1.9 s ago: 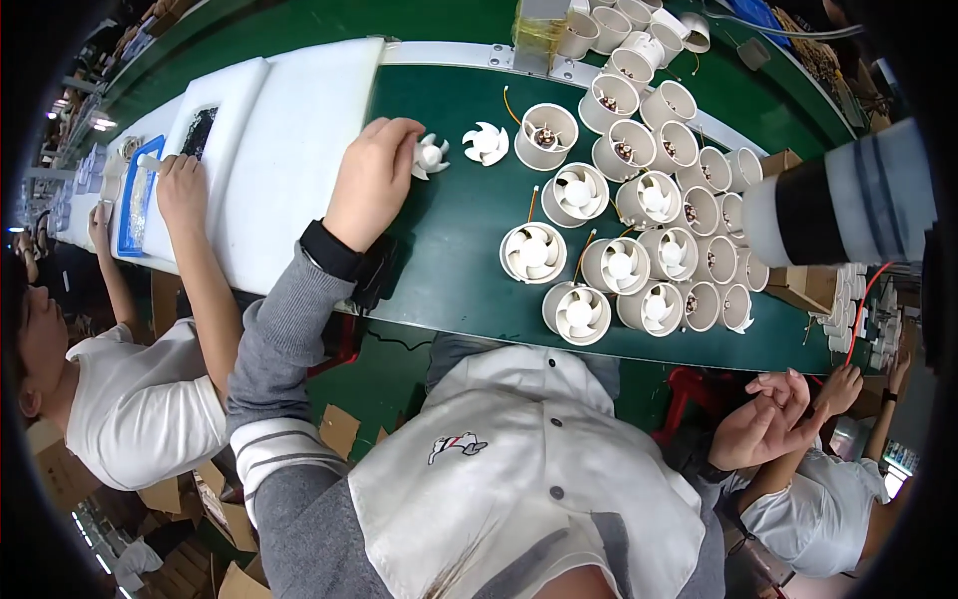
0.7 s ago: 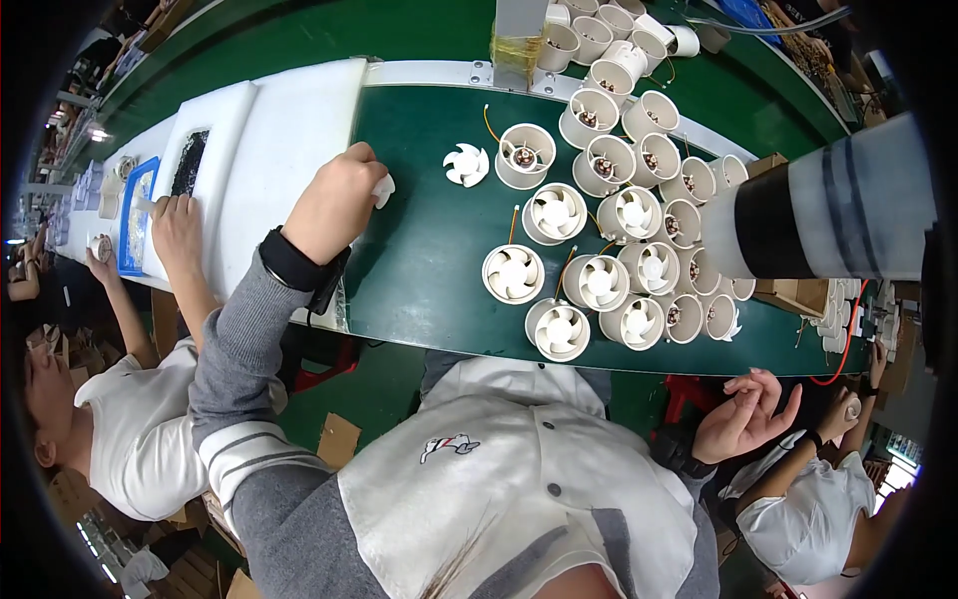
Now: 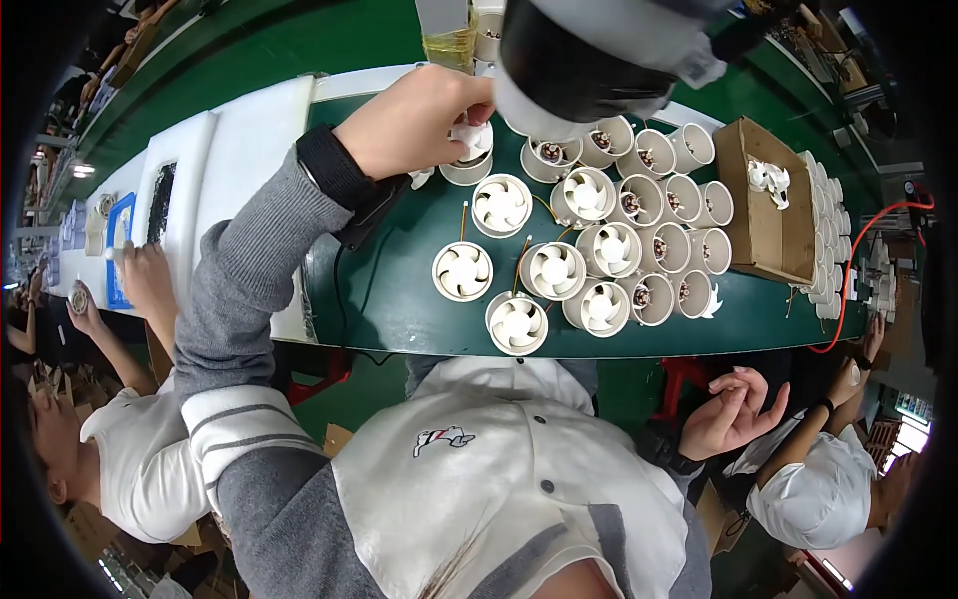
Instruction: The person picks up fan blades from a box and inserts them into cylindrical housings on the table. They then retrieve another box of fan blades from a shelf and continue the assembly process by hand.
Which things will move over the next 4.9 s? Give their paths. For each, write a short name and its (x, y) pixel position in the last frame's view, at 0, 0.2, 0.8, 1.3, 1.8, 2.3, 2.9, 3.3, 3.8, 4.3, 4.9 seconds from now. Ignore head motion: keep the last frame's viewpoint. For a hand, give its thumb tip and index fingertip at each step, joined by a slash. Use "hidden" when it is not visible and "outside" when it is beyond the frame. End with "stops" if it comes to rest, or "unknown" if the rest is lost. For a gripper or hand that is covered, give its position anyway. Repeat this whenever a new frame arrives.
white fan blade: (470, 139) (467, 144) (460, 158) stops
white fan blade: (421, 177) (421, 177) (395, 188) (376, 197) (372, 219) (353, 230) (359, 199) (441, 147) (538, 100) (527, 111) (497, 132)
white fan blade: (709, 302) (709, 302) (709, 302) (711, 307) (724, 325) (662, 360) (744, 295) (602, 161) (559, 145) (548, 151) (557, 145)
white cylindrical housing: (533, 106) (533, 106) (533, 106) (533, 106) (533, 106) (533, 106) (533, 106) (533, 106) (533, 106) (523, 118) (498, 137)
left hand: (459, 138)/(485, 113) (492, 141)/(531, 121) (448, 152)/(464, 136) (372, 194)/(380, 175) (362, 209)/(375, 195) (337, 242)/(354, 230) (336, 210)/(353, 190) (466, 64)/(493, 46) (528, 90)/(552, 86) (519, 100)/(520, 100) (469, 139)/(469, 135)
right hand: (744, 391)/(787, 380) (743, 390)/(786, 381) (741, 354)/(749, 339) (715, 313)/(722, 293) (723, 337)/(735, 319) (684, 373)/(654, 320) (748, 314)/(754, 275) (635, 179)/(625, 145) (569, 163)/(564, 139) (555, 167)/(566, 149) (594, 184)/(575, 149)

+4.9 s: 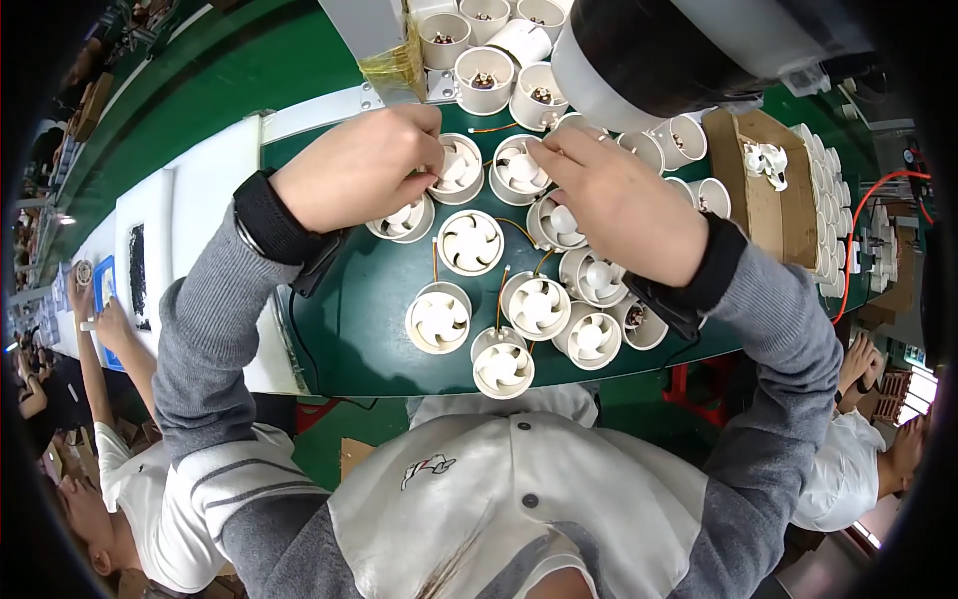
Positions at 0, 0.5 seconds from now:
left hand: (425, 169)/(426, 164) (412, 47)/(414, 20)
right hand: (568, 198)/(544, 162) (795, 212)/(793, 191)

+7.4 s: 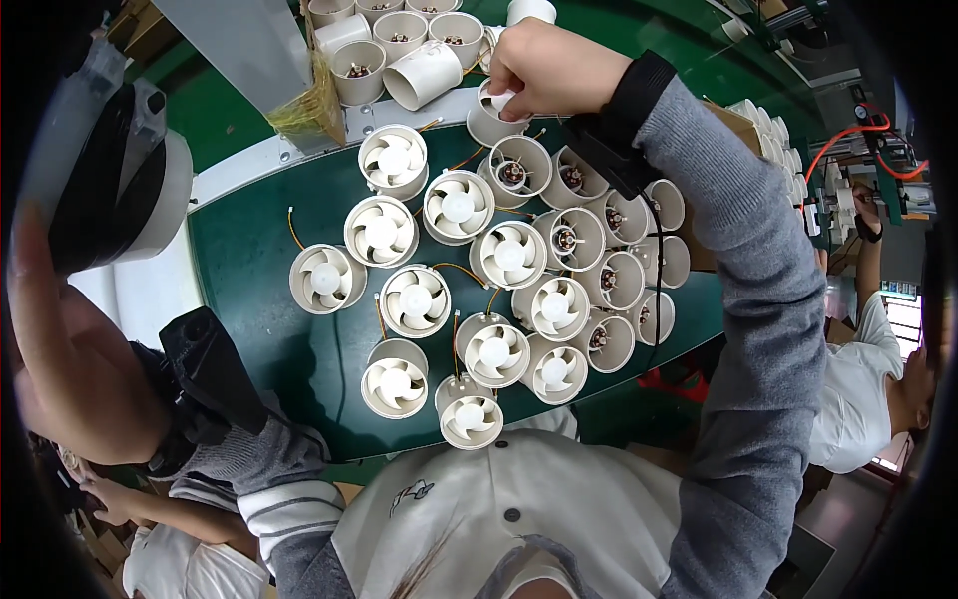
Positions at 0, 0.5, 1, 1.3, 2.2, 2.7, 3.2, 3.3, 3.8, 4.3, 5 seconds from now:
white fan blade: hidden hidden hidden hidden hidden hidden (709, 148) (711, 155) (736, 142) (528, 169) (529, 168)
hanging translucent dispenser with green lid: hidden (54, 173) (103, 53) outside hidden hidden hidden hidden (87, 109) (119, 135) (109, 146)
right hand: (512, 110)/(498, 87) (513, 115)/(504, 92) (528, 103)/(527, 92) (529, 100)/(530, 85) (515, 122)/(511, 111) (696, 165)/(693, 147) (711, 159)/(711, 146) (711, 160)/(710, 147) (734, 150)/(734, 136) (542, 170)/(527, 150) (528, 173)/(514, 153)

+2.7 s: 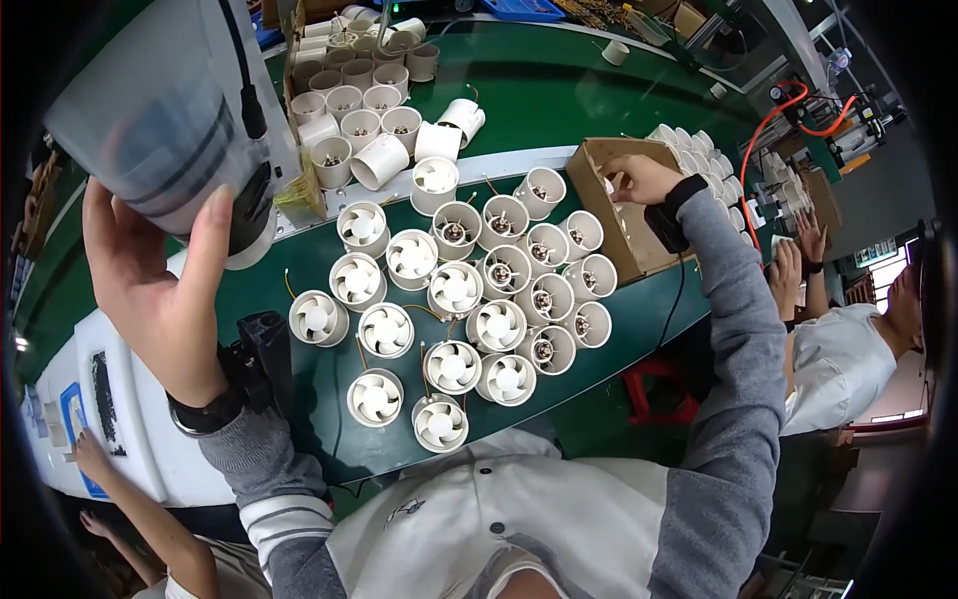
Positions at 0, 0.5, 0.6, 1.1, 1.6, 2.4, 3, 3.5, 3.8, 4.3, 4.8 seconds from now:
white fan blade: hidden (630, 174) (633, 180) (647, 161) (458, 221) (462, 222) (457, 221) stops
hanging translucent dispenser with green lid: (157, 127) (151, 140) (161, 134) (171, 165) (184, 190) (182, 195) (179, 198) (180, 188) (166, 196) (164, 176) (158, 182)
left hand: (212, 195)/(127, 151) (203, 203)/(119, 159) (211, 194)/(129, 152) (193, 206)/(126, 161) (171, 220)/(116, 191) unknown
right hand: (618, 193)/(613, 178) (635, 185)/(634, 173) (636, 185)/(634, 174) (650, 169)/(648, 157) (472, 221)/(457, 208) (465, 227)/(452, 213) (480, 213)/(470, 207) (473, 217)/(470, 213) (548, 183)/(540, 175) (620, 201)/(622, 187) (616, 199)/(613, 186)

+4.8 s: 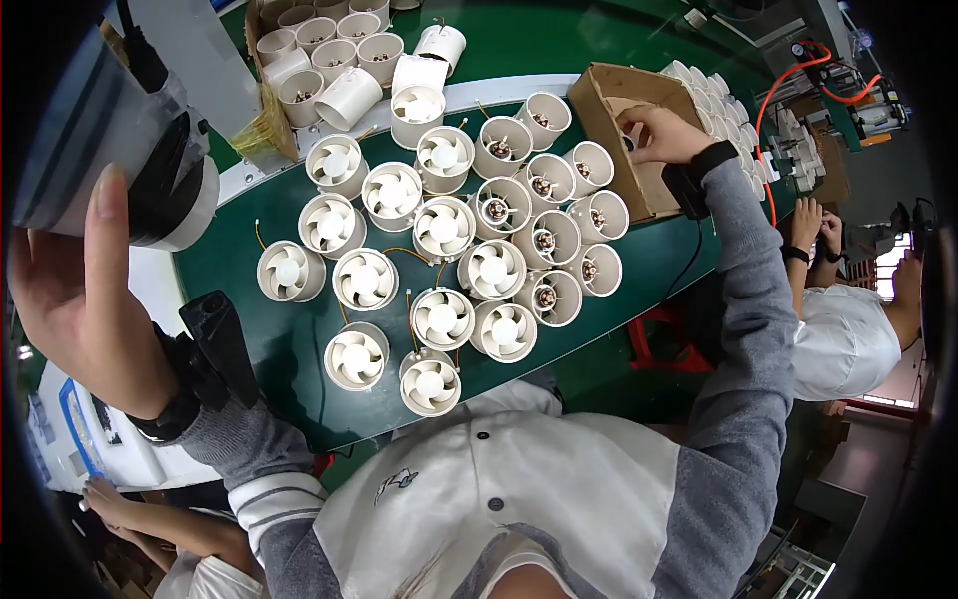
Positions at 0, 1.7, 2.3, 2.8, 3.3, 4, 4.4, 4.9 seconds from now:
white fan blade: (635, 138) (511, 204) stops
white fan blade: hidden hidden hidden (647, 159) (626, 168) (755, 168) (549, 121) (507, 138)
hanging translucent dispenser with green lid: (97, 150) (112, 165) (107, 168) (104, 155) (89, 167) (100, 170) (115, 152) (112, 156)
right hand: (628, 136)/(625, 122) (538, 206)/(523, 182) (529, 206)/(526, 198) (643, 166)/(638, 150) (626, 186)/(618, 159) (754, 193)/(689, 118) (559, 138)/(542, 102) (521, 139)/(500, 113)

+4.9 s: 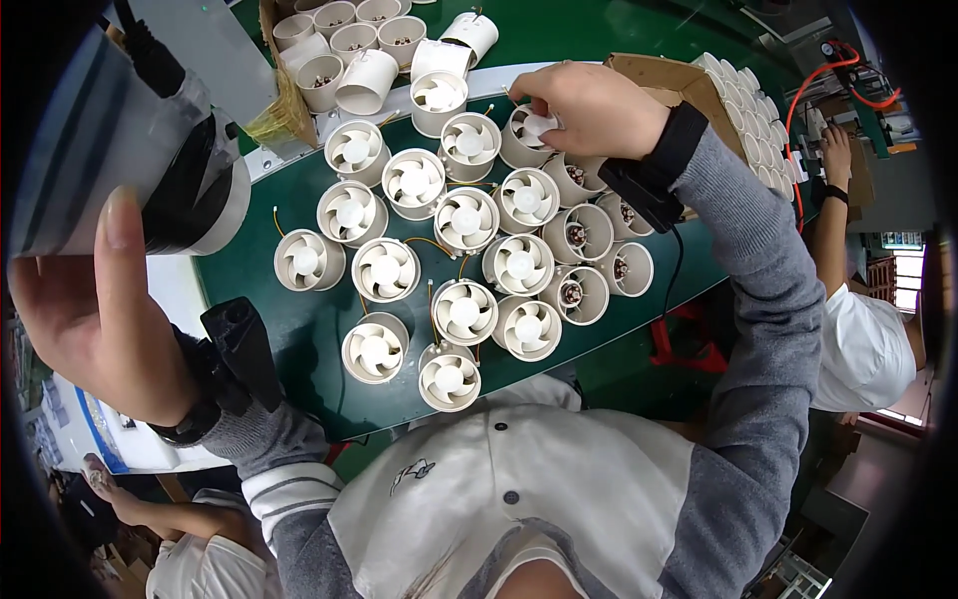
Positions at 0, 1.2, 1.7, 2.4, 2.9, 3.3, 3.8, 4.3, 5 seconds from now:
hanging translucent dispenser with green lid: (112, 157) hidden hidden hidden outside outside outside hidden (416, 2)
shallow cardboard box: (681, 97) (678, 124) (780, 356) (48, 394) (161, 14) outside outside hidden hidden
cardboard box full of fan blades: hidden hidden hidden hidden (110, 77) (146, 45) (145, 69) hidden hidden
right hand: (549, 127)/(527, 99) (719, 216)/(716, 191) (826, 464)/(824, 468) (416, 550)/outside (487, 171)/(450, 138) (542, 159)/(526, 131) (568, 150)/(533, 126) (491, 126)/(452, 92) (606, 504)/(574, 421)

